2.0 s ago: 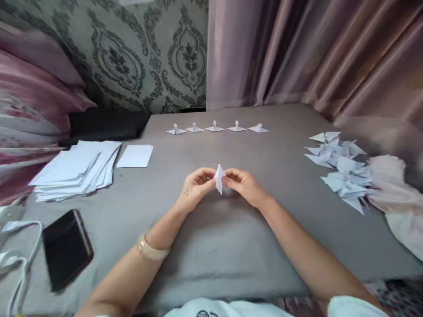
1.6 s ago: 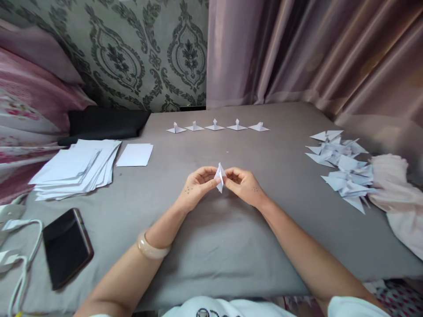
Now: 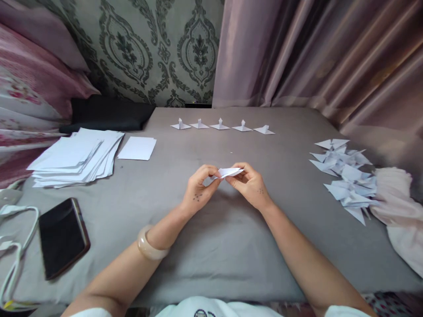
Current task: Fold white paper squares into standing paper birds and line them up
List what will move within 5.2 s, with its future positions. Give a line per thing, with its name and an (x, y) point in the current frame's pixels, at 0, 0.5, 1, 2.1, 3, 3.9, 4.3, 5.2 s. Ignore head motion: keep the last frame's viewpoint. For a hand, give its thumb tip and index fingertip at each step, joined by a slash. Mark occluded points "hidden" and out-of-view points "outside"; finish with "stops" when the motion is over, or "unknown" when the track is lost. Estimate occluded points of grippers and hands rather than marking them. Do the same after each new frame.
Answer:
partly folded white paper bird: (228, 173) (224, 174) (226, 174) (224, 176) (221, 182) stops
left hand: (221, 179)/(221, 179) (220, 179)/(224, 177) (221, 179)/(225, 177) (224, 176)/(222, 170) (217, 181)/(220, 182) (216, 179)/(215, 182) (216, 180)/(215, 183) (218, 189)/(221, 188)
right hand: (226, 178)/(231, 170) (234, 177)/(227, 175) (235, 176)/(229, 176) (226, 179)/(226, 179) (228, 184)/(224, 180) (227, 180)/(225, 181) (227, 179)/(226, 181) (234, 180)/(231, 179)

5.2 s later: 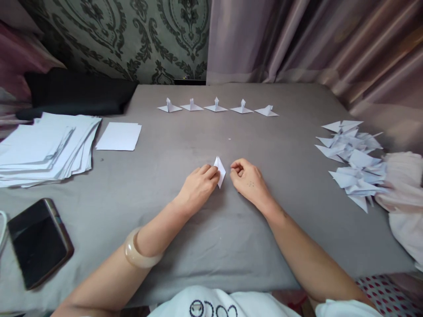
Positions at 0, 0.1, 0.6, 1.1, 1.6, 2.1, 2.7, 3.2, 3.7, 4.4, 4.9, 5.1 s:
partly folded white paper bird: (219, 172) (220, 172) (218, 172) (223, 172) (219, 167) (223, 164) (221, 174) (219, 173) (220, 175) (220, 176) (221, 181) (221, 182)
left hand: (215, 181)/(219, 179) (215, 181)/(219, 178) (208, 181)/(215, 182) (215, 170)/(211, 174) (218, 166)/(214, 168) (219, 168)/(217, 163) (224, 179)/(218, 175) (222, 173)/(218, 165) (222, 174)/(218, 169) (224, 175)/(222, 170) (223, 177)/(225, 173) (224, 177)/(226, 174)
right hand: (233, 171)/(229, 169) (231, 173)/(223, 170) (229, 182)/(221, 175) (234, 174)/(227, 170) (223, 171)/(223, 170) (227, 168)/(226, 165) (221, 176)/(222, 171) (221, 177)/(221, 169) (222, 174)/(222, 169) (224, 174)/(224, 173) (225, 175)/(228, 177) (225, 174)/(227, 176)

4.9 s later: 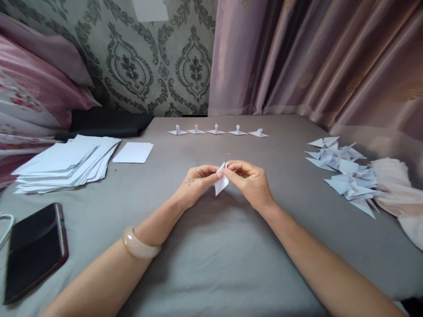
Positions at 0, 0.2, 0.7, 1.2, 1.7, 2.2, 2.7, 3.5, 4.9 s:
left hand: (223, 174)/(225, 173) (224, 174)/(226, 174) (228, 177)/(227, 176) (226, 178)/(228, 177) (223, 171)/(223, 173) (221, 171)/(220, 170) (218, 176)/(216, 179) (213, 182)/(220, 181) (212, 182)/(213, 184)
right hand: (225, 171)/(227, 174) (225, 171)/(227, 173) (226, 167)/(229, 172) (228, 168)/(230, 158) (229, 162)/(223, 167) (224, 170)/(225, 173) (223, 177)/(226, 173) (224, 184)/(218, 179) (225, 183)/(221, 186)

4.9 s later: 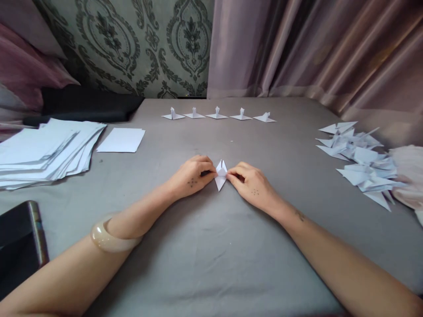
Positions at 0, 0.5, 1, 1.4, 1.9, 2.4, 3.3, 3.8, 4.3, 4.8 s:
partly folded white paper bird: (221, 175) (221, 175) (221, 175) (221, 175) (221, 175) (222, 172) (223, 165) (231, 180) (229, 183) (230, 178)
left hand: (215, 174)/(216, 177) (216, 171)/(214, 176) (216, 172)/(213, 176) (215, 171)/(220, 174) (210, 183)/(212, 188) (229, 183)/(220, 178) (230, 160)/(229, 161) (229, 174)/(226, 180) (219, 181)/(227, 181) (224, 184)/(226, 187)
right hand: (230, 175)/(225, 179) (229, 173)/(228, 178) (229, 172)/(230, 179) (229, 172)/(230, 174) (236, 181)/(224, 179) (236, 179)/(225, 179) (232, 167)/(232, 165) (232, 172)/(234, 170) (237, 179)/(231, 180) (241, 186)/(233, 185)

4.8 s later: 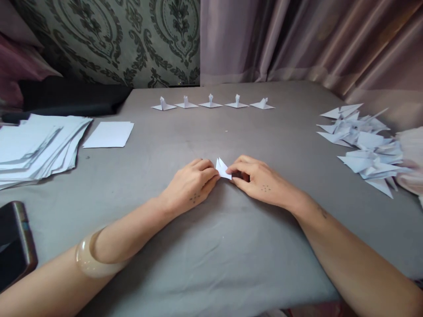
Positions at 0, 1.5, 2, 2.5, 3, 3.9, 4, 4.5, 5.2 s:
left hand: (217, 177)/(219, 180) (219, 173)/(216, 177) (218, 172)/(218, 170) (216, 182)/(221, 180) (200, 175)/(211, 184) (211, 180)/(222, 179) (213, 175)/(218, 172) (212, 174)/(216, 170) (218, 173)/(217, 174)
right hand: (235, 178)/(226, 177) (228, 171)/(231, 175) (227, 171)/(234, 171) (234, 170)/(226, 172) (231, 179)/(220, 181) (234, 169)/(220, 166) (233, 166)/(227, 163) (229, 175)/(228, 175) (222, 175)/(223, 176)

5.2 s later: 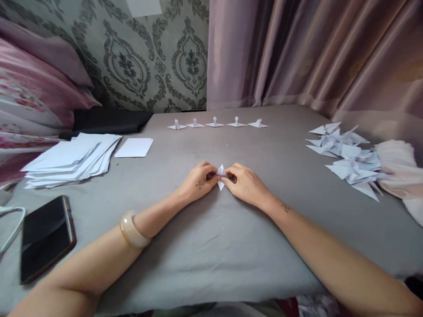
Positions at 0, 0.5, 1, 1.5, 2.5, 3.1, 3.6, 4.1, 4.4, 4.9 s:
partly folded white paper bird: (221, 177) (220, 175) (219, 174) (219, 174) (221, 176) (220, 174) (217, 164) (211, 173) (213, 175) (211, 182)
left hand: (220, 177)/(219, 178) (216, 172)/(215, 177) (216, 175)/(211, 176) (195, 166)/(199, 159) (218, 175)/(216, 177) (216, 174)/(224, 176) (205, 165)/(216, 160) (213, 158)/(213, 164) (215, 160)/(214, 166) (217, 166)/(216, 171)
right hand: (223, 178)/(224, 180) (224, 173)/(224, 176) (224, 176)/(221, 175) (239, 167)/(234, 159) (226, 177)/(225, 180) (230, 178)/(225, 176) (216, 154)/(217, 159) (213, 161)/(217, 161) (218, 162)/(216, 162) (223, 164)/(220, 165)

